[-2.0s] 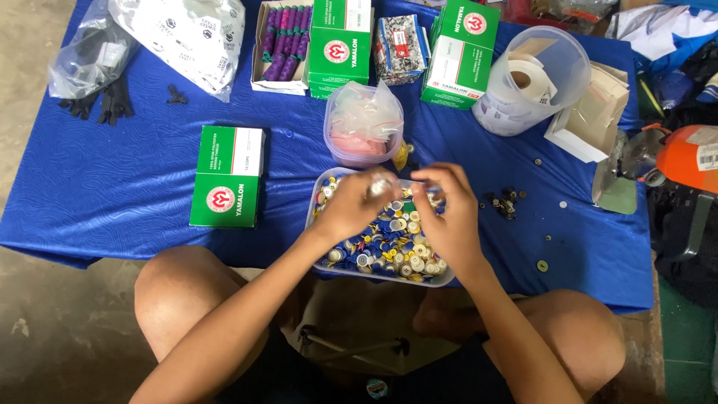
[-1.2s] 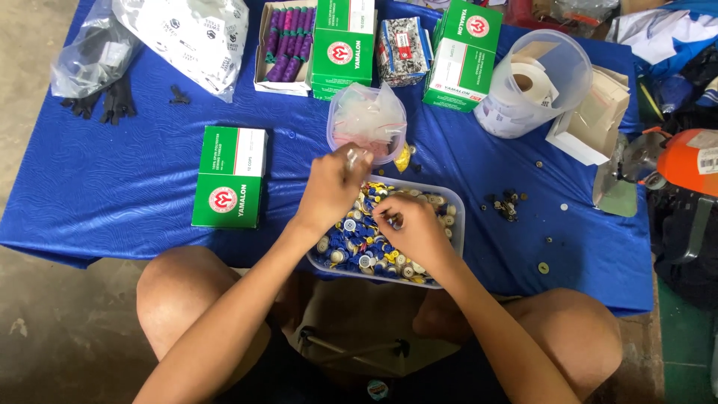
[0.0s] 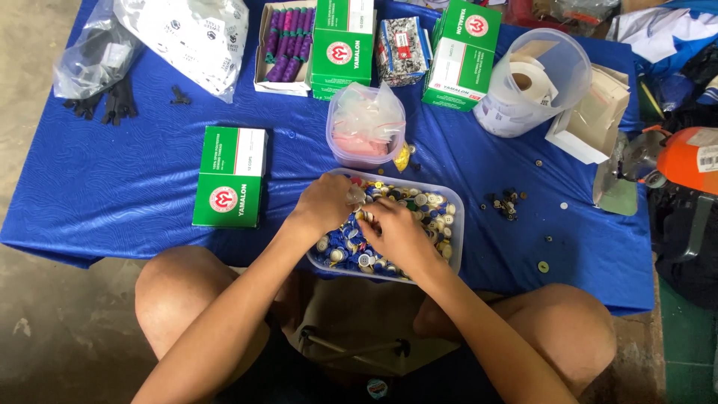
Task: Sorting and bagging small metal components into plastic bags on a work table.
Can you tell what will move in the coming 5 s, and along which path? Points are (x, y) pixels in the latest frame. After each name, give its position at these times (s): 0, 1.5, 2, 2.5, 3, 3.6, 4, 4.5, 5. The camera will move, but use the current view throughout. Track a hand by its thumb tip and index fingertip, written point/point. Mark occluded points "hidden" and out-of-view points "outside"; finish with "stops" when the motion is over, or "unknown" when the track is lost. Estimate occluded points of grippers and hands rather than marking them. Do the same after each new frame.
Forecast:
small clear bag of white buttons: (355, 195) (381, 195) (379, 200) (387, 201) (418, 168) (394, 168) stops
small clear plastic zip bag: hidden hidden hidden hidden hidden (361, 143) (390, 171) (384, 191) (390, 193)
left hand: (353, 205)/(347, 197) (403, 210)/(406, 189) (406, 212)/(411, 190) (412, 219)/(410, 175) (391, 172)/(384, 152) (364, 143)/(367, 132) (393, 160)/(383, 127) (376, 139)/(385, 142) (397, 177)/(402, 200)
right hand: (365, 218)/(360, 210) (401, 194)/(395, 206) (388, 206)/(383, 201) (394, 204)/(394, 201) (428, 161)/(436, 153) (412, 168)/(408, 157) (398, 197)/(398, 188) (412, 194)/(415, 184) (402, 196)/(410, 188)

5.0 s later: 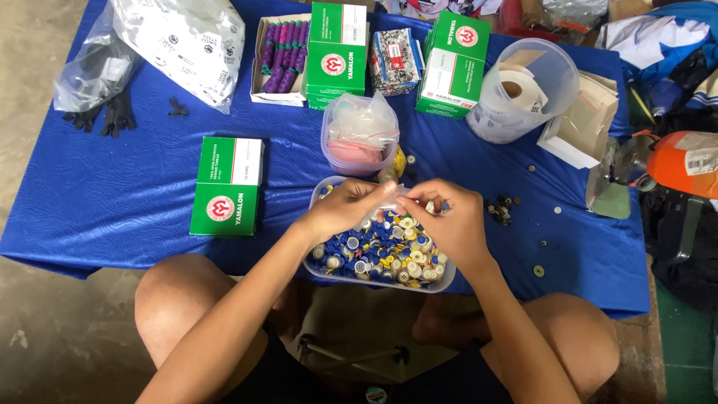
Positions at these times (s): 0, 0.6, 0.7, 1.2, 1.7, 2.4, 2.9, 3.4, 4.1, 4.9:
small clear plastic zip bag: (384, 200) (385, 199) (383, 200) (382, 204) (356, 202) (378, 201) (373, 190) (372, 200) (393, 253) (382, 217)
left hand: (390, 184)/(396, 207) (391, 180)/(400, 184) (390, 181)/(400, 184) (388, 191)/(390, 203) (381, 196)/(369, 182) (396, 222)/(387, 192) (370, 171)/(380, 169) (384, 181)/(389, 191) (394, 265)/(395, 252) (390, 233)/(387, 219)
right hand: (395, 202)/(402, 195) (399, 202)/(399, 191) (393, 207)/(392, 201) (391, 210)/(383, 189) (367, 225)/(363, 214) (391, 205)/(397, 193) (407, 211)/(411, 204) (405, 278)/(411, 254) (416, 268)/(424, 276) (404, 266)/(400, 257)

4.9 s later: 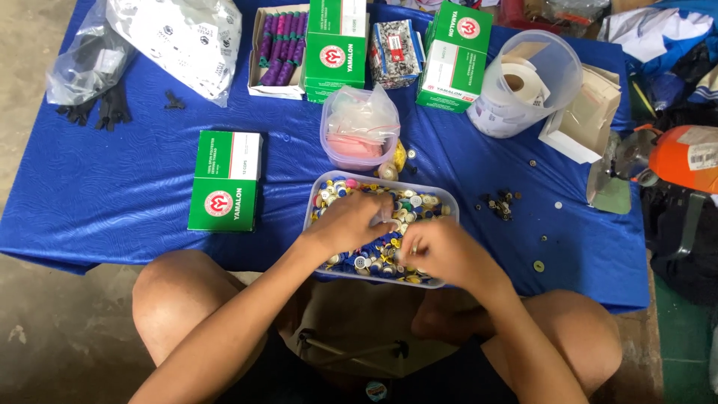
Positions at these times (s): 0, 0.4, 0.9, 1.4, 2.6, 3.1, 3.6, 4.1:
small clear plastic zip bag: (383, 213) (383, 212) (381, 214) (384, 173) (371, 189) stops
few small white buttons: hidden hidden hidden hidden (388, 221) (395, 205) stops
left hand: (390, 229)/(388, 215) (404, 229)/(400, 217) (409, 226)/(412, 213) (390, 190)/(393, 182) (392, 190)/(392, 191) (393, 200)/(394, 188) (384, 196)/(393, 188) (387, 205)/(390, 198)
right hand: (405, 262)/(400, 253) (399, 218)/(399, 207) (390, 224)/(384, 216) (416, 198)/(424, 184) (381, 218)/(378, 209) (395, 202)/(386, 191) (394, 205)/(386, 189) (395, 208)/(387, 190)

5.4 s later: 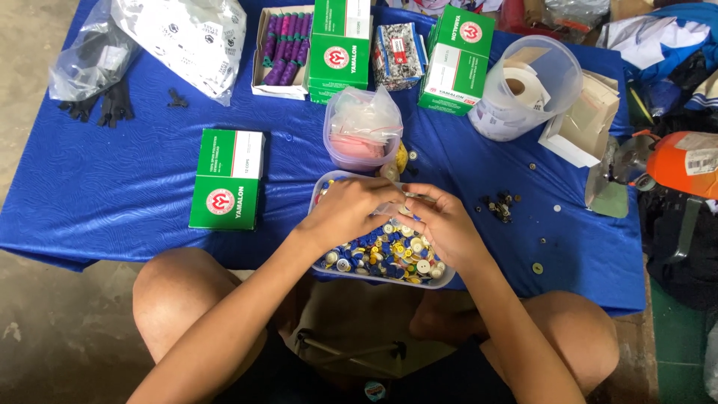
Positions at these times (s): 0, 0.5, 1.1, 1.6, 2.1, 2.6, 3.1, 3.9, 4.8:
small clear plastic zip bag: (387, 208) (391, 199) (393, 212) (397, 208) (378, 196) (378, 193) (376, 193) (378, 196) (385, 203)
few small white buttons: (406, 210) (404, 201) (406, 201) (408, 200) (404, 195) (399, 194) (398, 192) (405, 188) hidden
left hand: (388, 210)/(396, 207) (385, 195)/(386, 201) (392, 211)/(403, 213) (396, 206)/(404, 206) (396, 196)/(405, 196) (390, 197)/(397, 193) (393, 195)/(398, 193) (396, 192)/(408, 184) (402, 219)/(406, 189)
right hand: (401, 202)/(399, 186) (406, 200)/(401, 186) (416, 202)/(409, 183) (411, 194)/(410, 184) (412, 180)/(407, 194) (402, 194)/(403, 184) (396, 203)/(401, 192) (396, 197)/(395, 181) (397, 211)/(388, 199)

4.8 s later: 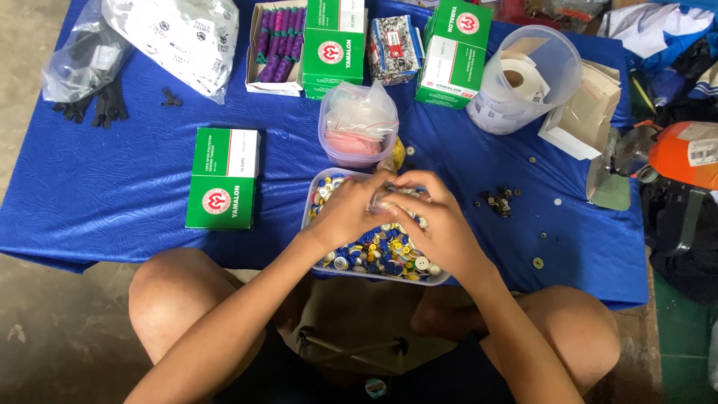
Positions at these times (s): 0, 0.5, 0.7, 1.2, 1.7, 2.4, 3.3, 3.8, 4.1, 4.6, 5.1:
small clear plastic zip bag: (380, 201) (387, 190) (376, 166) (345, 187) (373, 165) (353, 198) (374, 190) (383, 199) (391, 200) (360, 169) (342, 225)
left hand: (398, 217)/(401, 186) (405, 202)/(408, 192) (384, 174)/(396, 170) (362, 192)/(382, 205) (371, 154)/(377, 166) (351, 201)/(353, 192) (400, 192)/(407, 184) (404, 216)/(398, 205) (415, 215)/(403, 209) (383, 177)/(381, 177) (340, 246)/(334, 226)
right hand: (392, 209)/(383, 197) (404, 188)/(402, 185) (418, 169)/(421, 143) (404, 199)/(403, 196) (397, 208)/(393, 197) (398, 224)/(388, 219) (400, 201)/(400, 189) (401, 203)/(397, 198) (426, 203)/(402, 187) (407, 197)/(402, 179) (360, 253)/(354, 244)

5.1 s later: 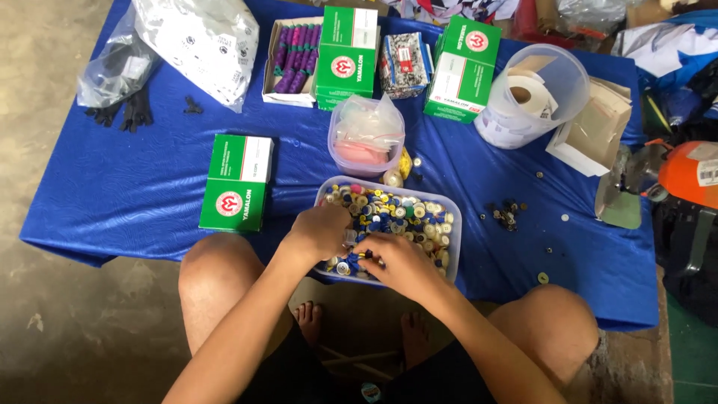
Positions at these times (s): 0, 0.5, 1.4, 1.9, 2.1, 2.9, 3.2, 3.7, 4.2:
small clear plastic zip bag: (348, 233) (366, 219) (373, 202) (370, 199) (373, 198) (375, 210) (389, 241) (407, 247) (418, 261)
small cream button: hidden (386, 225) (403, 202) (404, 201) (410, 199) hidden hidden hidden hidden
left hand: (344, 254)/(340, 235) (378, 232)/(378, 227) (392, 208)/(403, 202) (399, 204)/(403, 194) (401, 210)/(399, 198) (386, 224)/(387, 218) (397, 257)/(402, 247) (402, 251)/(412, 241) (421, 265)/(423, 256)
right hand: (362, 261)/(357, 252) (391, 233)/(387, 217) (401, 210)/(406, 198) (408, 204)/(408, 195) (415, 203)/(416, 192) (417, 241)/(420, 236) (422, 256)/(423, 257) (434, 251)/(436, 253) (440, 232)/(443, 227)

